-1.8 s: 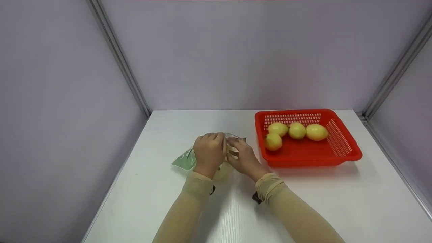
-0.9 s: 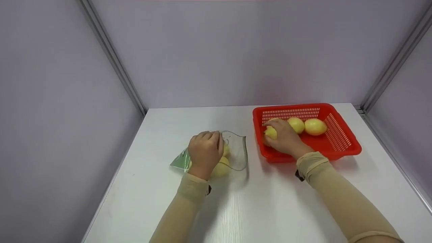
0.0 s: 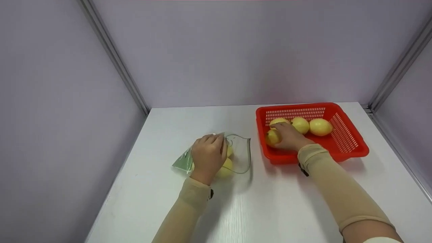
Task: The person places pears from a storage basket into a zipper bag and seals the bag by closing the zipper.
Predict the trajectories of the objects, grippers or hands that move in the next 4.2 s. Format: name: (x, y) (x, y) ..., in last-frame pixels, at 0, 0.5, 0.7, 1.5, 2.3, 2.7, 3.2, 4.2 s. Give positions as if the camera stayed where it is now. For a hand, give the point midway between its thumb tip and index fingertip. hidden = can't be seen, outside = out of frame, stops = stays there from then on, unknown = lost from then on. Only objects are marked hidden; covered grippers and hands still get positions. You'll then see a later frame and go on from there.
clear zipper bag with green print: (217, 157) (217, 158) (217, 158) (217, 158) (214, 158) (210, 158) (209, 158) hidden
yellow pear: (273, 138) (274, 144) (276, 144) (282, 136) (246, 159) (232, 160) hidden hidden
right hand: (271, 136) (272, 147) (273, 147) (277, 136) (239, 160) (226, 160) (220, 149) unknown

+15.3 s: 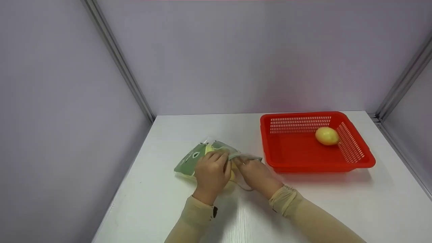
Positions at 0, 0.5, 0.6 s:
right hand: (237, 163) (250, 164) (254, 160)

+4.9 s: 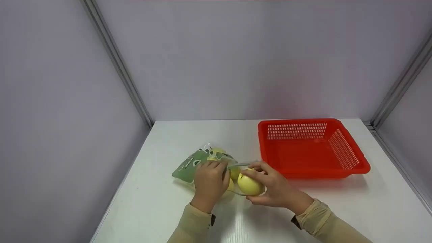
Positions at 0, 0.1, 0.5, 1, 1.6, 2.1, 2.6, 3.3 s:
clear zipper bag with green print: (211, 167) (210, 168) (210, 167) (209, 166) (210, 169) (210, 172) (211, 173) (221, 165)
yellow pear: (250, 183) (247, 187) (236, 186) hidden hidden hidden hidden hidden
left hand: (226, 165) (226, 166) (228, 167) (231, 168) (230, 176) (227, 198) (214, 195) (193, 164)
right hand: (244, 186) (240, 190) (231, 187) (228, 172) (252, 176) (257, 167) (255, 168) (260, 152)

